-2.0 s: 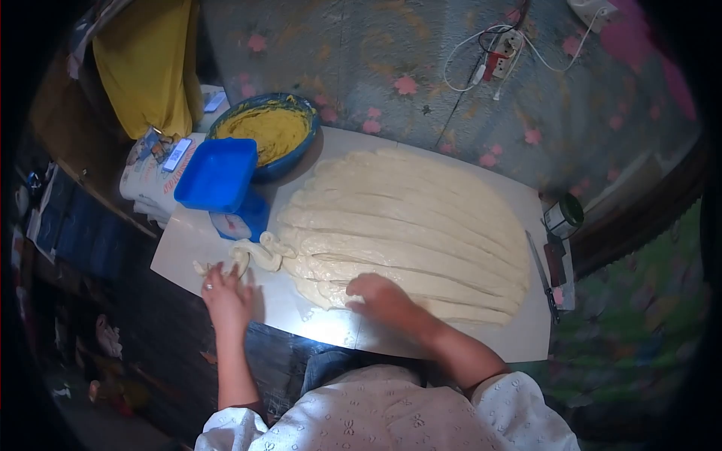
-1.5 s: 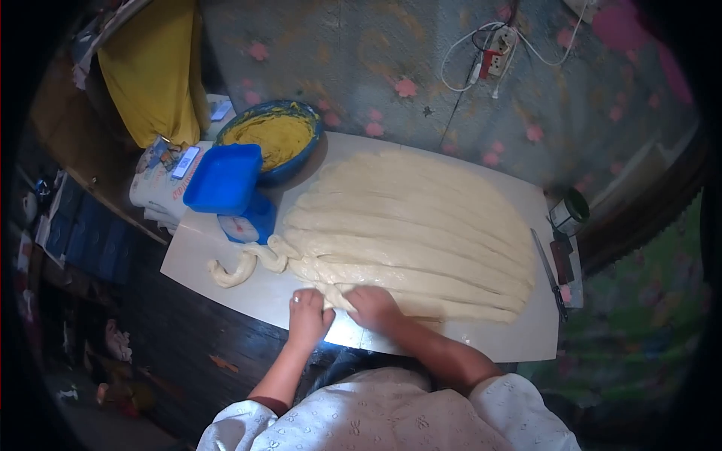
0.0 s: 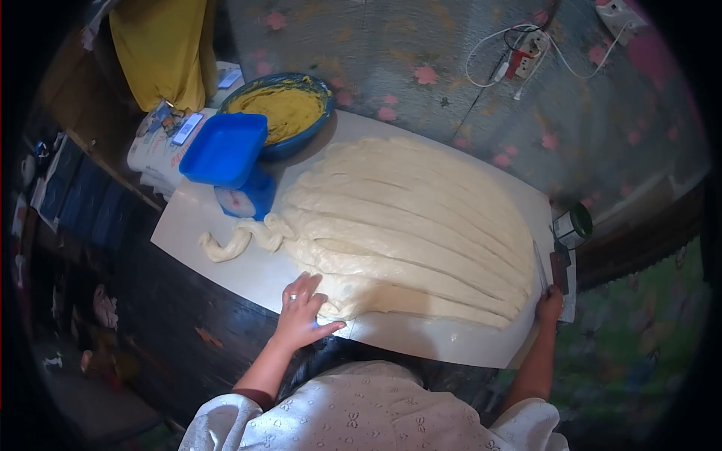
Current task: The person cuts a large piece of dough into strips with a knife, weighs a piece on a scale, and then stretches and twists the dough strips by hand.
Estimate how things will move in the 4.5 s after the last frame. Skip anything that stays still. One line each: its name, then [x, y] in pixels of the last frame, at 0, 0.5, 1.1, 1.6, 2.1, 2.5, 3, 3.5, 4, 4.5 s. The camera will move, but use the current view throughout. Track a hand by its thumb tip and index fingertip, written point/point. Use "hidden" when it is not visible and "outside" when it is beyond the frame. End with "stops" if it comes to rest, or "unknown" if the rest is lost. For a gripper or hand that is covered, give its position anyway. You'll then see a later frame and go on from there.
black-handled knife: [545, 282] [338, 279] [485, 343] [454, 315] [577, 332] [510, 319] [599, 324] [587, 313] [541, 297] [541, 297]
dough strip: [361, 302] [353, 302] [397, 306] [401, 308] [443, 309] [424, 314] [456, 314] [454, 311] [448, 305] [443, 298]
left hand: [340, 323]/[324, 293] [339, 315]/[317, 287] [367, 313]/[335, 283] [370, 341]/[366, 328] [427, 321]/[421, 296] [411, 341]/[405, 329] [439, 333]/[427, 298] [425, 323]/[420, 314] [417, 304]/[410, 297] [461, 328]/[466, 294]
right hand: [542, 292]/[552, 285] [384, 290]/[358, 266] [485, 311]/[448, 297] [434, 292]/[401, 287] [518, 310]/[502, 295] [467, 304]/[441, 294] [550, 325]/[541, 310] [513, 320]/[521, 306] [496, 321]/[499, 312] [537, 322]/[542, 313]

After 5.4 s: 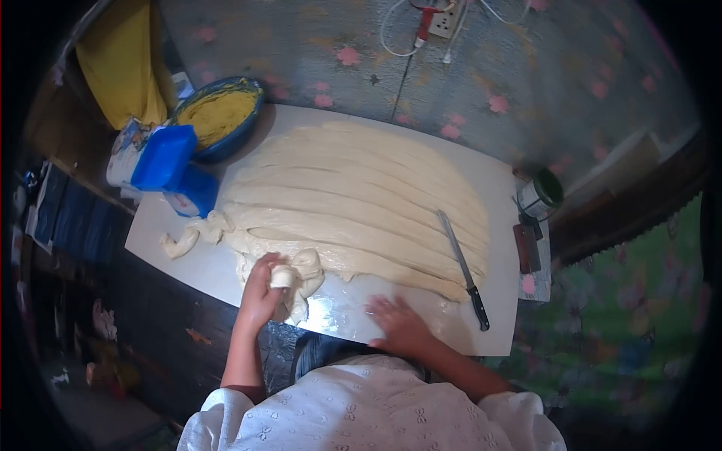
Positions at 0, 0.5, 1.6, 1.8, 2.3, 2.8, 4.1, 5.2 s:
black-handled knife: [465, 271] [465, 271] [465, 271] [465, 271] [465, 271] hidden [502, 282] [506, 280]
dough strip: [293, 277] [370, 297] [326, 241] [278, 219] [320, 259] [290, 130] [351, 171] [351, 171]
dough strip: [361, 265] [361, 265] [361, 265] [361, 265] [361, 265] [361, 265] [361, 265] [437, 274]
left hand: [278, 284]/[278, 262] [337, 311]/[326, 259] [219, 245]/[216, 231] [180, 214]/[168, 185] [288, 279]/[295, 260] [221, 20]/[210, 12] [265, 262]/[248, 230] [431, 280]/[434, 262]
right hand: [369, 344]/[372, 304] [407, 293]/[386, 277] [369, 308]/[364, 211] [316, 295]/[340, 216] [282, 290]/[292, 252] [349, 192]/[353, 180] [494, 313]/[499, 305] [449, 278]/[461, 262]

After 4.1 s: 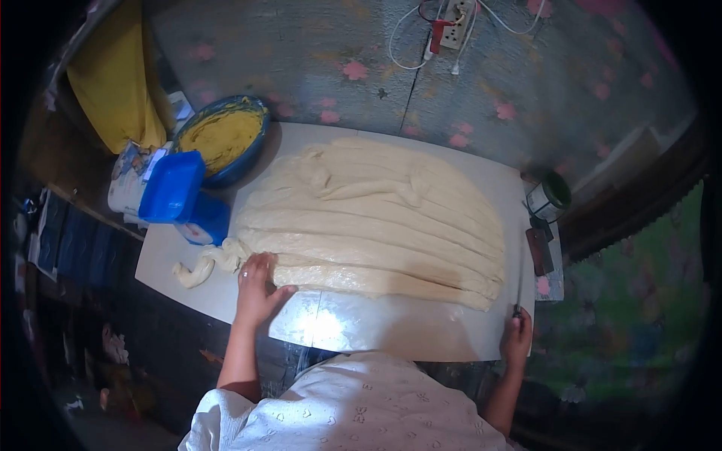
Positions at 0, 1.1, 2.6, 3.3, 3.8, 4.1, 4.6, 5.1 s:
dough strip: [367, 283] [494, 295] [451, 256] [341, 251] [315, 247] [300, 241] [299, 252] [283, 296]
left hand: [289, 289]/[268, 258] [454, 293]/[456, 275] [383, 262]/[388, 246] [327, 283]/[306, 245] [329, 274]/[317, 254] [310, 244]/[305, 233] [300, 289]/[297, 278] [312, 311]/[312, 275]
right hand: [514, 319]/[518, 310] [480, 295]/[490, 280] [452, 275]/[469, 251] [360, 316]/[373, 284] [324, 248]/[338, 224] [343, 264]/[341, 226] [346, 250]/[347, 231] [329, 314]/[314, 293]

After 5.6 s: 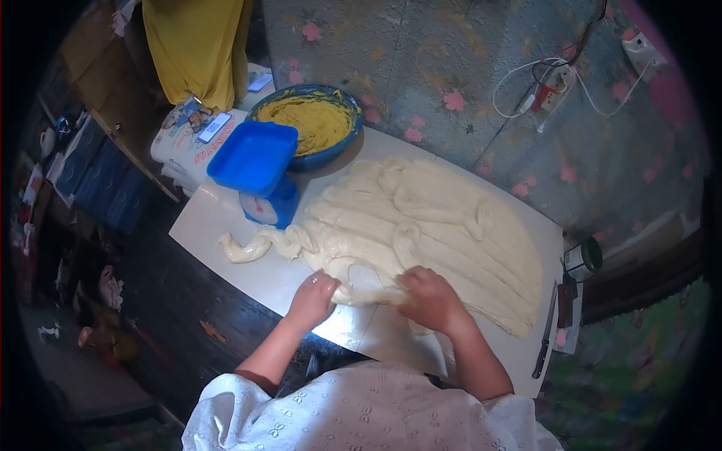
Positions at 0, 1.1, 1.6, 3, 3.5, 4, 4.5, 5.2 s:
dough strip: [370, 295] [344, 292] [313, 287] [384, 277] [487, 189] [472, 228] [452, 213] [467, 209]
left hand: [331, 300]/[336, 283] [304, 275]/[307, 248] [316, 288]/[319, 253] [388, 273]/[381, 259] [532, 6]/[530, 28] [447, 167]/[449, 153] [438, 202]/[433, 174] [479, 184]/[482, 173]
right hand: [398, 314]/[400, 281] [332, 305]/[323, 289] [334, 282]/[332, 267] [496, 252]/[495, 244] [651, 170]/[648, 159] [558, 283]/[563, 271] [579, 257]/[578, 256] [544, 197]/[540, 190]

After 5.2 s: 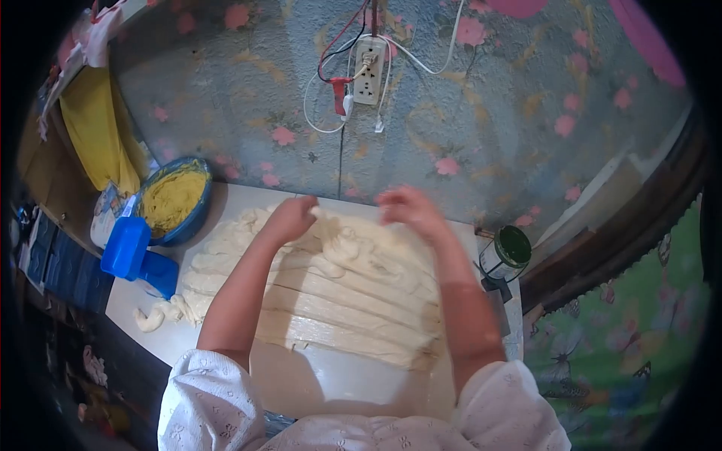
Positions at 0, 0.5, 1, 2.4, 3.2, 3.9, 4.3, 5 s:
dough strip: [350, 237] [329, 213] [346, 176] [317, 201] [333, 231] stops
dough strip: [338, 341] [338, 341] [338, 341] [338, 341] [338, 341] [338, 341] [234, 295] [242, 311]
left hand: [310, 218]/[314, 204] [265, 207]/[262, 158] [287, 156]/[302, 137] [277, 210]/[273, 193] [266, 372]/[244, 339] [192, 319]/[178, 296] [180, 327]/[174, 318] [159, 317]/[153, 309]
right hand: [381, 211]/[381, 203] [359, 224]/[363, 215] [316, 257]/[321, 232] [281, 188]/[288, 169] [357, 392]/[376, 364] [197, 321]/[190, 295] [199, 295]/[198, 283] [199, 313]/[193, 307]

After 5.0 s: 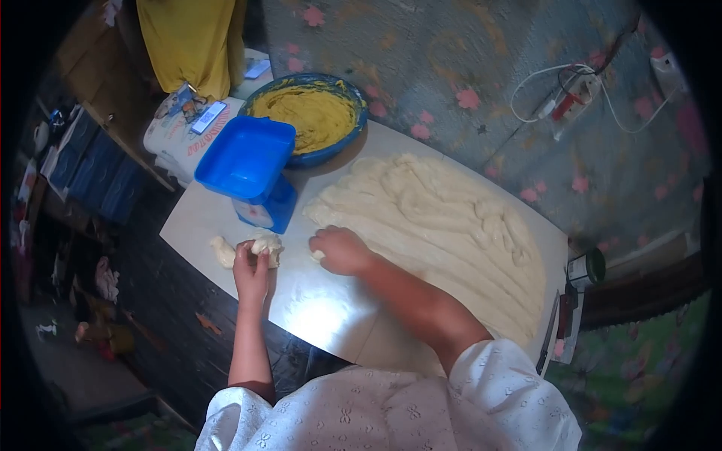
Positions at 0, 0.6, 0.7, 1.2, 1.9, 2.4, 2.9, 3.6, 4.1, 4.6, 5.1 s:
black-handled knife: [551, 336] [551, 336] [551, 336] [551, 336] [551, 336] [551, 336] [551, 336] [551, 336] [547, 348] [518, 313] [492, 307]
dough strip: [325, 255] [363, 278] [371, 277] [346, 281] [377, 277] [395, 315] [410, 330] [393, 372] [389, 373] [387, 386] [386, 398]
left hand: [266, 256]/[258, 244] [378, 284]/[369, 269] [365, 298]/[359, 286] [325, 298]/[321, 268] [398, 290]/[397, 277] [429, 352]/[436, 341] [440, 338]/[444, 301] [431, 379]/[425, 377] [409, 372]/[403, 373] [395, 379]/[390, 380] [384, 372]/[380, 381]
right hand: [324, 258]/[317, 250] [398, 312]/[375, 299] [416, 277]/[408, 247] [401, 290]/[397, 277] [409, 324]/[417, 274] [457, 333]/[465, 317] [462, 369]/[464, 342] [474, 313]/[466, 306] [543, 352]/[549, 345] [532, 321]/[519, 313] [496, 309]/[479, 300]

